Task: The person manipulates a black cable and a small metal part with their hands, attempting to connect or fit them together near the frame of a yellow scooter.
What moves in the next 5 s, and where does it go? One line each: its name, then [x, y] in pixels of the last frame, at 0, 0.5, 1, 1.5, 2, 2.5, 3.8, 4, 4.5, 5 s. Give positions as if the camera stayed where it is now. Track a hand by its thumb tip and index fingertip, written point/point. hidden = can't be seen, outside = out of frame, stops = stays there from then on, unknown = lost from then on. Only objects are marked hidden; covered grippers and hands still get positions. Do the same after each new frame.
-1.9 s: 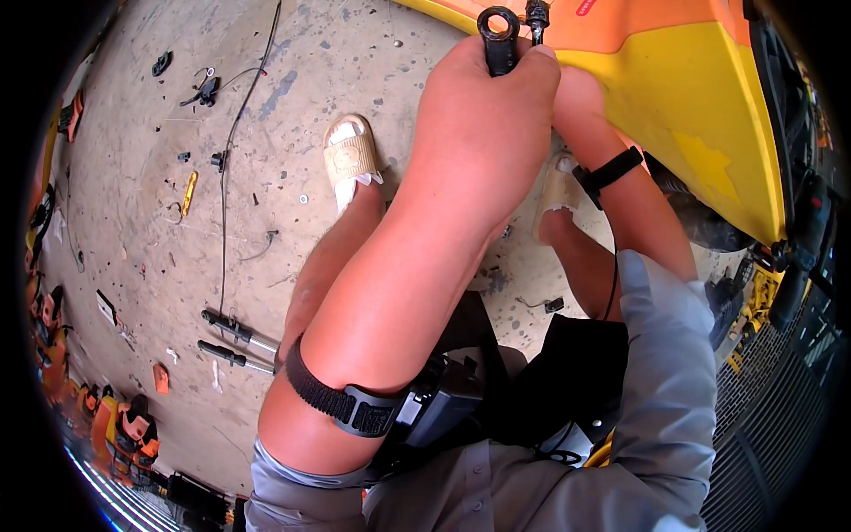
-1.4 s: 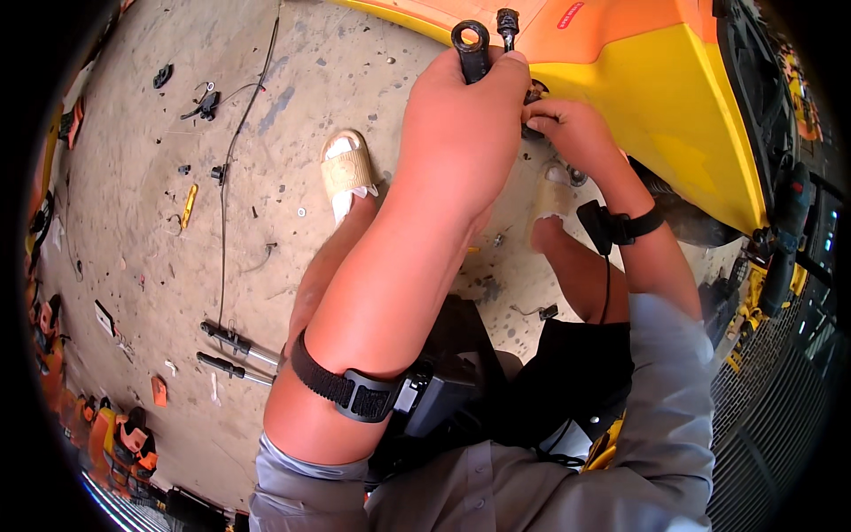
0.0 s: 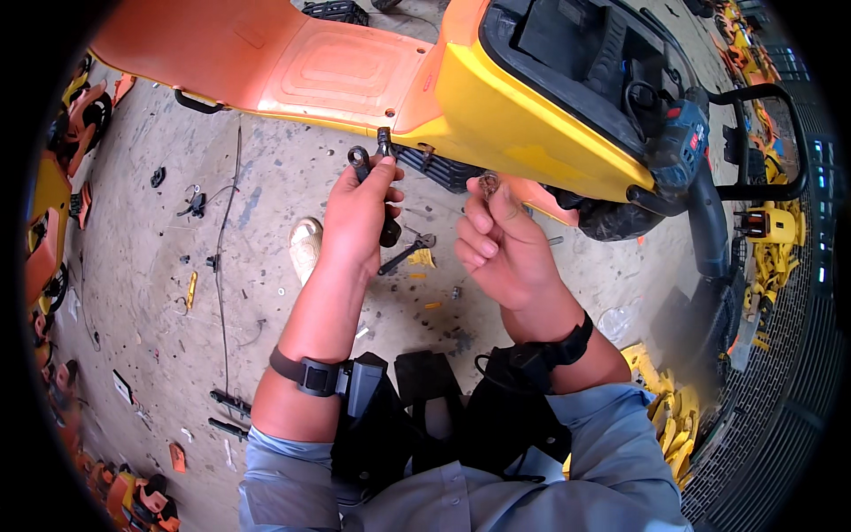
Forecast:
black double-ended ring wrench: [364, 174] [410, 163] [408, 191] [372, 202] [344, 229] [370, 246] [402, 272] [391, 280] [418, 260] [439, 248]
socket bit with black shank: [384, 144] [430, 133] [422, 175] [390, 193] [359, 218] hidden [425, 228] [414, 237] [447, 224] [468, 213]
small rusty metal part: [488, 185] [521, 188] hidden hidden hidden hidden hidden hidden hidden hidden
left hand: [391, 159]/[392, 163] [433, 149]/[438, 154] [426, 187]/[427, 191] [388, 199]/[380, 204] [361, 229]/[361, 230] [389, 247]/[386, 247] [423, 250]/[420, 247] [421, 261]/[418, 255] [449, 246]/[448, 241] [472, 234]/[471, 231]
right hand: [504, 185]/[473, 186] [538, 193]/[519, 192] unknown

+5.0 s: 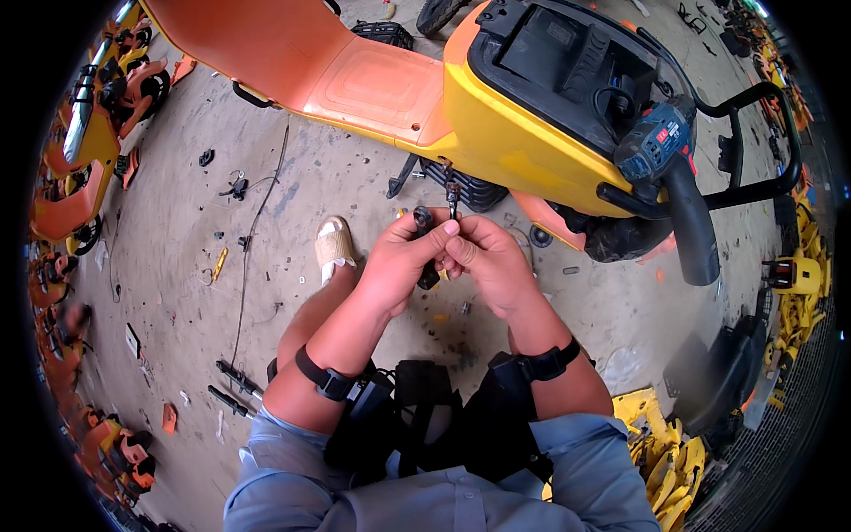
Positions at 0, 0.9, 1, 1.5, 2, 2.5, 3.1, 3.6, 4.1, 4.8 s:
black double-ended ring wrench: [424, 233] [414, 221] [413, 223] [424, 231] [427, 229] [428, 232] [437, 231] [438, 238] [435, 232] [443, 235]
socket bit with black shank: [453, 206] [467, 244] [465, 246] [477, 227] [468, 229] [469, 229] [488, 218] stops
left hand: [453, 223]/[457, 223] [433, 225]/[434, 209] [432, 228]/[432, 210] [442, 233]/[443, 221] [440, 234]/[440, 225] [441, 240]/[435, 216] [441, 243]/[430, 210] [444, 248]/[435, 220] [438, 243]/[439, 221] [444, 239]/[448, 222]
right hand: [450, 238]/[441, 235] [488, 261]/[472, 252] [487, 262]/[465, 256] [489, 251]/[483, 236] [478, 253]/[477, 240] [480, 253]/[482, 232] [501, 228]/[493, 216] [507, 228]/[493, 219] [498, 228]/[491, 218] [503, 229]/[500, 215]

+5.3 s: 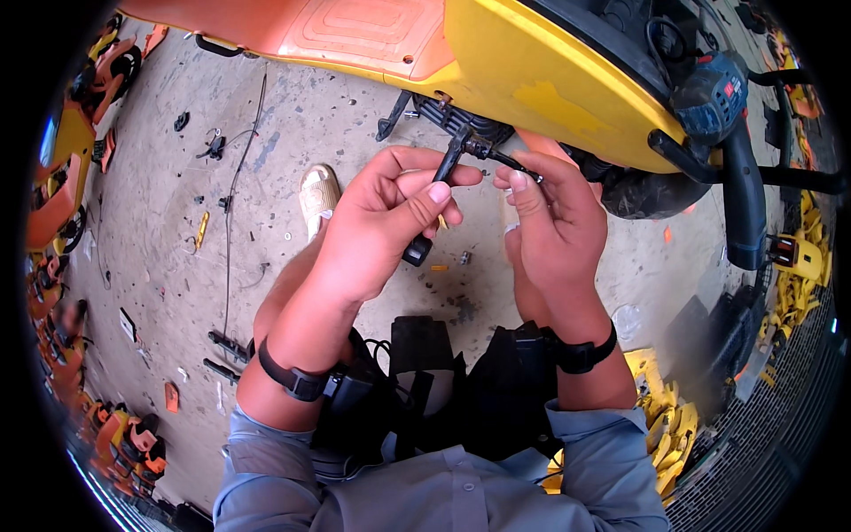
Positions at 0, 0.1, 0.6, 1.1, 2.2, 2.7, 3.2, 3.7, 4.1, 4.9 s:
black double-ended ring wrench: [439, 182] [439, 182] [443, 184] [444, 183] [435, 177] [439, 174] [443, 169] [445, 164] [438, 161] [470, 180]
socket bit with black shank: [503, 158] [503, 158] [501, 164] [501, 161] [496, 158] [498, 156] [496, 159] [501, 152] [495, 154] [514, 184]
left hand: [442, 183]/[451, 167] [443, 182]/[450, 168] [449, 190]/[449, 170] [447, 188]/[448, 171] [446, 184]/[442, 164] [446, 183]/[443, 164] [446, 183]/[443, 155] [449, 179]/[445, 153] [444, 178]/[439, 150] [445, 195]/[460, 172]
right hand: [517, 176]/[515, 159] [515, 175]/[514, 160] [523, 175]/[511, 171] [516, 176]/[512, 163] [503, 174]/[504, 159] [510, 173]/[515, 155] [510, 173]/[513, 167] [511, 167]/[514, 159] [509, 166]/[503, 160] [527, 187]/[509, 183]

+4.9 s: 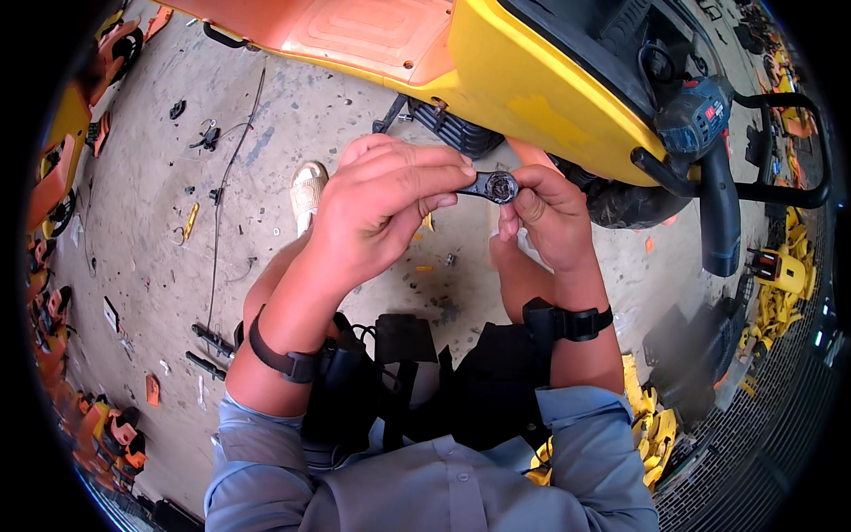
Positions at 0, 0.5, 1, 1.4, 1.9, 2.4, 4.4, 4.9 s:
black double-ended ring wrench: [468, 185] [427, 149] [424, 149] [424, 154] [434, 156] [427, 153] [424, 163] [426, 161]
socket bit with black shank: [505, 190] [482, 151] [480, 156] [481, 164] [480, 157] [485, 148] [483, 153] [475, 156]
left hand: [443, 197]/[460, 177] [427, 159]/[425, 139] [426, 163]/[424, 135] [424, 166]/[425, 139] [435, 165]/[433, 158] [426, 153]/[434, 159] [428, 169]/[425, 150] [428, 168]/[426, 152]
right hand: [518, 194]/[501, 189] [489, 172]/[490, 167] [497, 169]/[468, 178] [491, 176]/[472, 197] [485, 171]/[485, 163] [494, 165]/[495, 154] [492, 168]/[487, 176] [483, 168]/[478, 184]

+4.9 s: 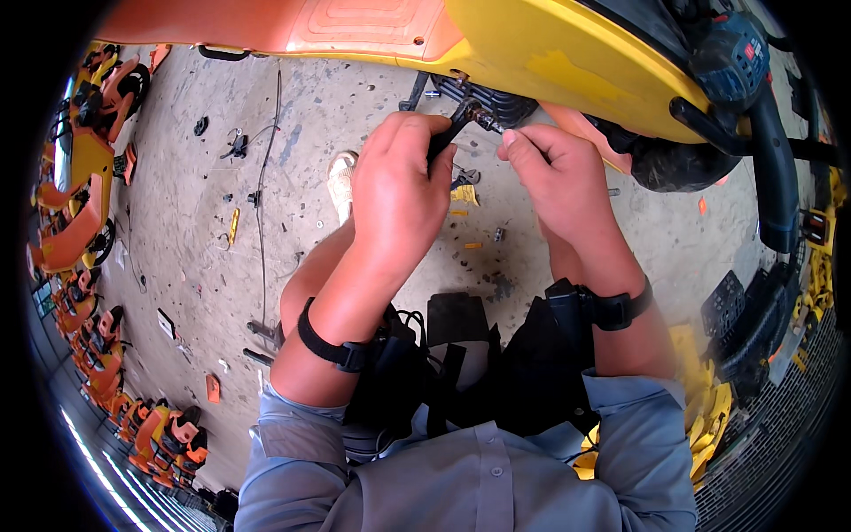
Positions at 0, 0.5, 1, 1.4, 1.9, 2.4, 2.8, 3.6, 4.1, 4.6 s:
black double-ended ring wrench: [441, 140] [450, 137] [440, 113] [450, 122] [457, 127] [459, 128] [462, 130] [464, 143] [464, 162] [464, 141]
socket bit with black shank: [496, 126] [501, 125] [512, 112] [509, 109] [508, 114] [504, 113] [507, 112] [517, 120] [546, 100] [527, 99]
left hand: [446, 147]/[440, 130] [453, 144]/[447, 129] [442, 122]/[442, 107] [448, 126]/[460, 120] [456, 131]/[466, 125] [458, 134]/[468, 131] [459, 137]/[470, 132] [460, 141]/[475, 142] [460, 144]/[480, 153] [466, 145]/[471, 128]
right hand: [506, 139]/[505, 157] [520, 126]/[505, 158] [527, 118]/[505, 140] [522, 121]/[503, 137] [520, 124]/[503, 136] [517, 125]/[503, 132] [515, 125]/[514, 120] [528, 131]/[529, 117] [557, 115]/[562, 100] [529, 118]/[516, 111]

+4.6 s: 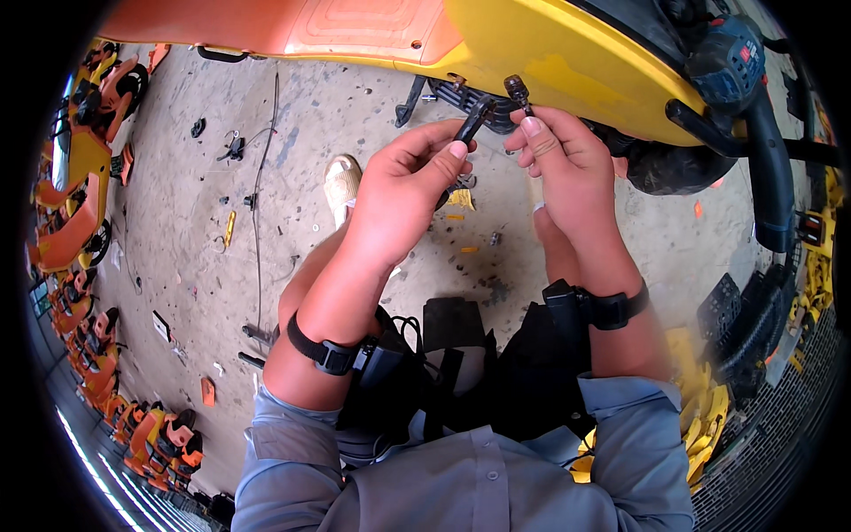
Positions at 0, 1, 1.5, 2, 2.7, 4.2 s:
socket bit with black shank: [524, 102] [515, 111] [496, 127] [507, 145] [503, 118] [500, 122]
left hand: [463, 148]/[468, 131] [461, 138]/[472, 130] [460, 143]/[462, 124] [459, 141]/[462, 123] [450, 136]/[459, 121] [451, 140]/[465, 129]
right hand: [526, 121]/[513, 114] [522, 129]/[504, 127] [506, 141]/[485, 150] [528, 137]/[491, 167] [508, 137]/[506, 125] [511, 133]/[509, 131]

